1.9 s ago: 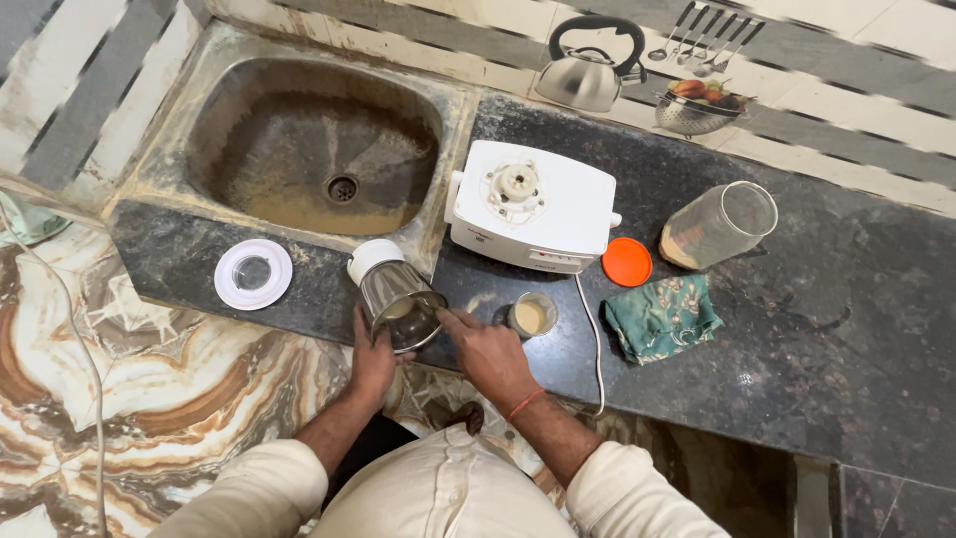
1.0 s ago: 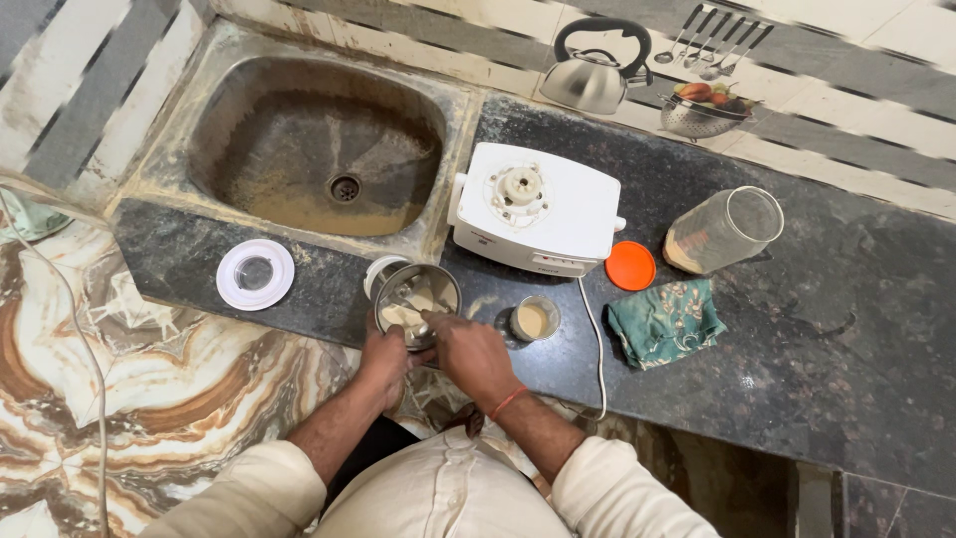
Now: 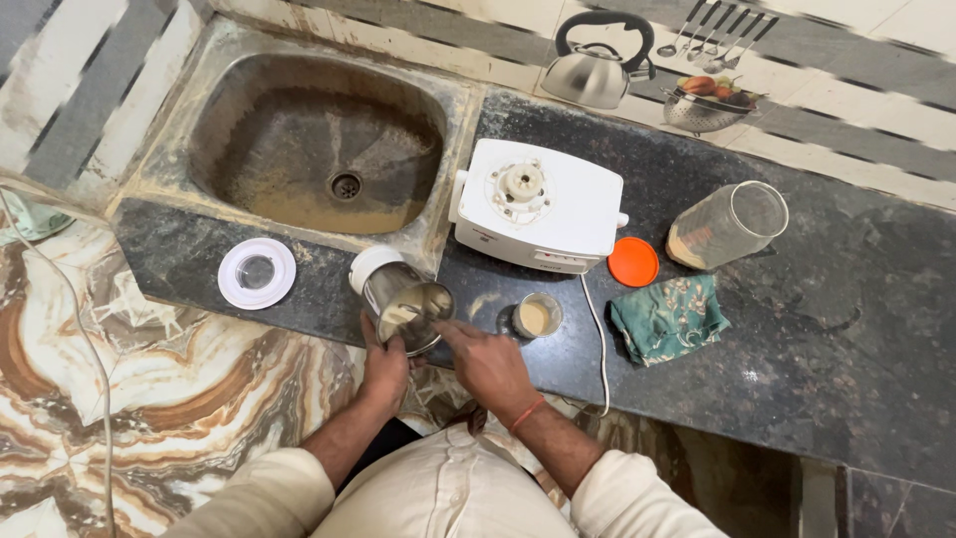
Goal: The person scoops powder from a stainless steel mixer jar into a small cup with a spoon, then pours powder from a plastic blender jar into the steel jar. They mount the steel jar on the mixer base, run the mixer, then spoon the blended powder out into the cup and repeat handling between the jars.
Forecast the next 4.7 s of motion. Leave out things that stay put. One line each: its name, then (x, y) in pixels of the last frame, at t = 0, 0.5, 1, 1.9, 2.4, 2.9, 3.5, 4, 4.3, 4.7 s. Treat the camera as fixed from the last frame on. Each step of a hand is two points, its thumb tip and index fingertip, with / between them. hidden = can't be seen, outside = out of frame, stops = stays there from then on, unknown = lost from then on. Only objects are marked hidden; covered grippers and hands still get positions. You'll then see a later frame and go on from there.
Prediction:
stainless steel mixer jar: (400, 299) (419, 295) (438, 300) (468, 312) (460, 312) (466, 311) (481, 311) (481, 313) (477, 316) (467, 316)
metal spoon: (432, 314) (465, 314) (470, 330) (515, 335) (562, 332) (521, 339) (501, 346) (517, 337) (540, 334) (568, 335)
left hand: (397, 339)/(363, 315) (413, 341)/(367, 300) (430, 337)/(390, 302) (456, 338)/(422, 309) (454, 344)/(415, 315) (459, 346)/(417, 307) (465, 348)/(429, 298) (468, 342)/(430, 303) (463, 342)/(427, 307) (455, 344)/(425, 308)
right hand: (461, 346)/(439, 322) (476, 331)/(471, 308) (486, 342)/(478, 331) (552, 365)/(541, 349) (584, 375)/(582, 345) (556, 378)/(547, 353) (518, 356)/(508, 343) (552, 364)/(541, 349) (582, 368)/(570, 351) (593, 381)/(590, 350)

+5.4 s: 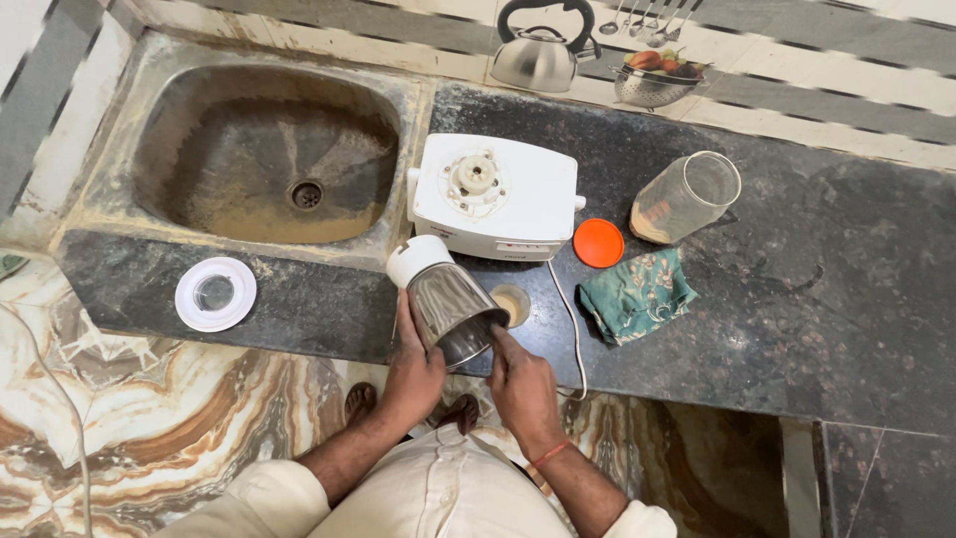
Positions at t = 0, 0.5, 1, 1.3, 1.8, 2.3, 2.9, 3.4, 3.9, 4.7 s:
stainless steel mixer jar: (447, 302) (440, 302) (437, 308) (423, 308) (423, 307) (447, 297) (437, 303) (417, 303) (421, 303) (431, 294)
metal spoon: (487, 325) (458, 332) (485, 323) (527, 320) (513, 319) (493, 323) (470, 327) (530, 316) (536, 308) (468, 311)
left hand: (434, 348)/(394, 290) (427, 343)/(388, 297) (423, 335)/(387, 299) (416, 339)/(383, 308) (410, 339)/(380, 309) (434, 348)/(394, 291) (424, 336)/(386, 302) (411, 336)/(418, 325) (413, 334)/(418, 326) (423, 340)/(376, 300)
right hand: (497, 349)/(494, 326) (489, 352)/(481, 337) (523, 353)/(513, 337) (551, 351)/(549, 332) (540, 354)/(537, 329) (485, 345)/(483, 331) (504, 349)/(494, 336) (552, 350)/(552, 327) (565, 335)/(556, 326) (492, 348)/(488, 330)

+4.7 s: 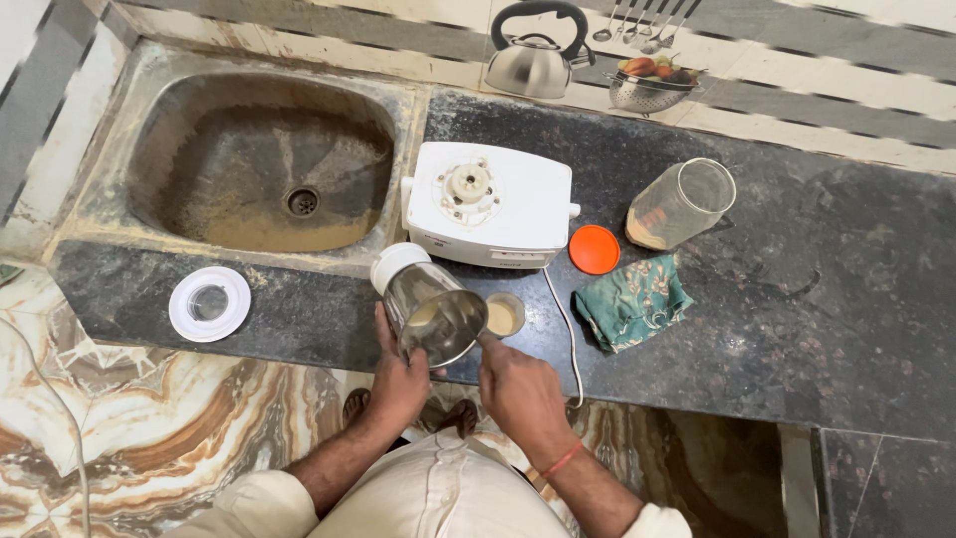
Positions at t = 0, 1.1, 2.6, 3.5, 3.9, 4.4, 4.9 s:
stainless steel mixer jar: (427, 303) (438, 310) (483, 312) (470, 313) (487, 313) (499, 319) (495, 303)
metal spoon: (465, 321) (460, 326) (545, 284) (612, 327) (555, 329) (551, 330) (634, 329)
left hand: (419, 350)/(372, 310) (427, 356)/(380, 307) (398, 328)/(401, 321) (428, 293)/(414, 281) (467, 318)/(425, 265) (492, 369)/(471, 290) (457, 311)/(426, 264)
right hand: (488, 359)/(484, 341) (476, 362)/(469, 342) (531, 305)/(534, 317) (610, 357)/(587, 357) (547, 368)/(532, 371) (544, 362)/(527, 371) (598, 358)/(580, 353)

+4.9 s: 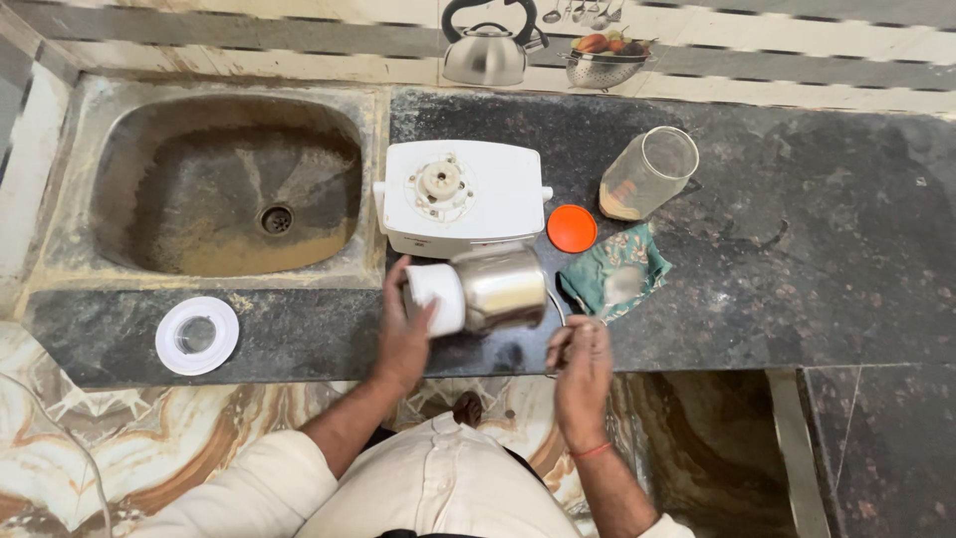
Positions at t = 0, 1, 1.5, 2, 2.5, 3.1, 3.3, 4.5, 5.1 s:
stainless steel mixer jar: (478, 291) (257, 340) (247, 303) (255, 319) (279, 302) stops
metal spoon: (612, 296) (325, 303) (293, 264) (362, 287) (482, 305) (483, 303) (510, 315) (721, 143) (392, 219)
clear plastic jar: (648, 175) (648, 175) (648, 175) (648, 175) (648, 175) (648, 175) (648, 175) (649, 170) (281, 259)
left hand: (441, 303)/(404, 263) (257, 316)/(305, 312) (224, 327)/(249, 326) (252, 339)/(261, 325) (274, 367)/(285, 369) (344, 364)/(342, 386) (354, 363)/(352, 371) (379, 367)/(385, 349) (97, 290)/(188, 282)
right hand: (582, 329)/(565, 326) (311, 341)/(319, 334) (306, 293)/(312, 285) (354, 310)/(365, 306) (493, 329)/(484, 337) (496, 322)/(492, 327) (520, 337)/(519, 341) (692, 176)/(698, 187) (353, 258)/(357, 276)

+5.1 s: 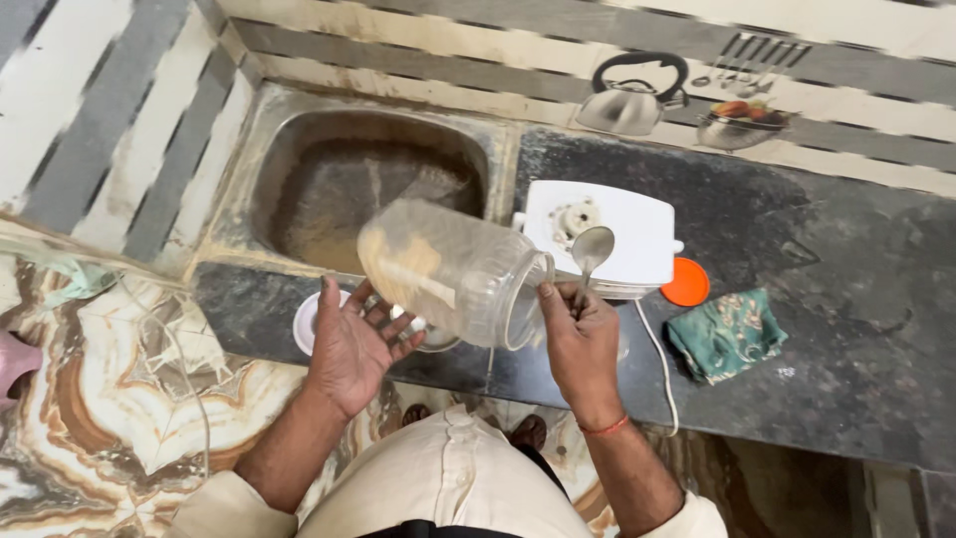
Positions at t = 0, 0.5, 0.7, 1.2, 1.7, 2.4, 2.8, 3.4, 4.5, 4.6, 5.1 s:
metal spoon: (590, 259) (461, 309) (455, 344) (438, 337) (422, 328) (419, 346) (419, 343) (420, 340) (436, 326) (438, 324) (428, 338)
clear plastic jar: (456, 273) (388, 336) (372, 319) (395, 311) (402, 309) (393, 323) (426, 349) (419, 341) (339, 317) (339, 318) (403, 337)
left hand: (327, 280)/(380, 282) (306, 295)/(358, 295) (278, 297)/(331, 287) (310, 302)/(341, 279) (308, 282)/(363, 275) (302, 304)/(344, 285) (346, 325)/(372, 295) (346, 315)/(371, 303) (268, 318)/(320, 307) (268, 318)/(320, 306) (325, 311)/(354, 299)
right hand: (547, 288)/(543, 305) (451, 329)/(468, 338) (465, 362)/(473, 381) (466, 365)/(458, 352) (459, 357)/(454, 342) (449, 372)/(444, 357) (453, 381)/(452, 347) (457, 362)/(445, 364) (476, 372)/(460, 340) (480, 379)/(461, 342) (455, 381)/(446, 355)

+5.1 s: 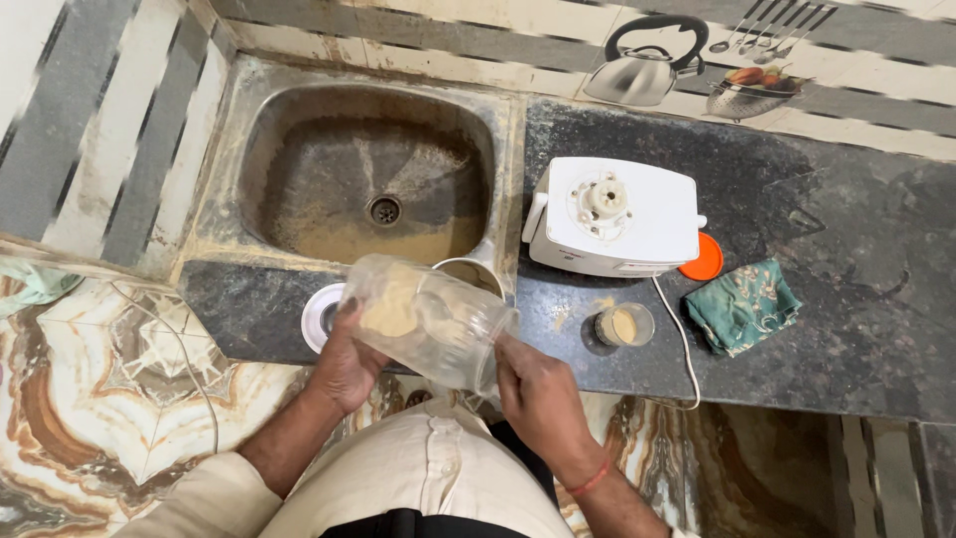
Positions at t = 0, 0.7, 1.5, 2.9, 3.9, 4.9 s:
metal spoon: (475, 324) (451, 340) (494, 319) hidden (516, 334) (695, 254)
clear plastic jar: (429, 324) (447, 337) (357, 301) (448, 344) (288, 292) (499, 289)
left hand: (360, 301)/(379, 288) (387, 312)/(398, 292) (283, 305)/(334, 295) (383, 317)/(397, 293) (300, 313)/(369, 298) (464, 313)/(526, 308)
right hand: (507, 367)/(496, 340) (481, 369)/(479, 354) (540, 350)/(527, 331) (480, 375)/(477, 354) (538, 375)/(532, 337) (710, 273)/(709, 264)

